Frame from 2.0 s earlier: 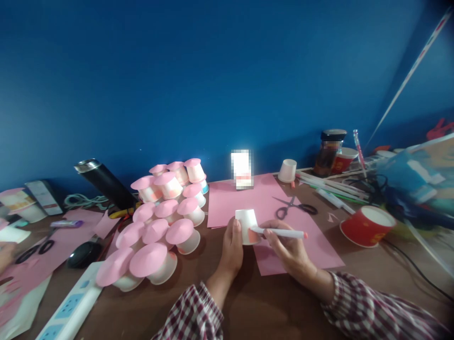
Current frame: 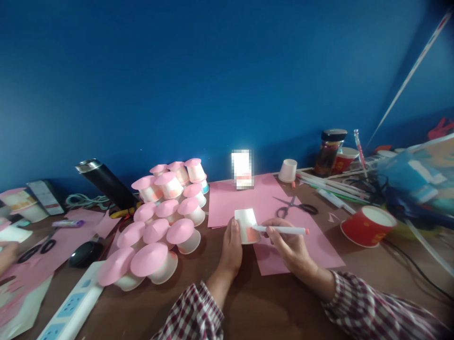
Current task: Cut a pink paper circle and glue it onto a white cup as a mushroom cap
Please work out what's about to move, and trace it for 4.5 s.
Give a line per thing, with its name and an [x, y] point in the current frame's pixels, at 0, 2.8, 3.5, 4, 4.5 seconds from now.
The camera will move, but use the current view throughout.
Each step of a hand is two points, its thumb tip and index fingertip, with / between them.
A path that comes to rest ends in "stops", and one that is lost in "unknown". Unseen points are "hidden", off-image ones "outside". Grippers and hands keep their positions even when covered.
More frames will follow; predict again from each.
left hand: [236, 220]/[246, 221] [235, 221]/[238, 216] [234, 221]/[238, 215] [230, 221]/[237, 215] [232, 219]/[244, 219]
right hand: [268, 227]/[264, 227] [268, 228]/[266, 230] [267, 230]/[263, 230] [269, 230]/[267, 233] [266, 232]/[264, 237]

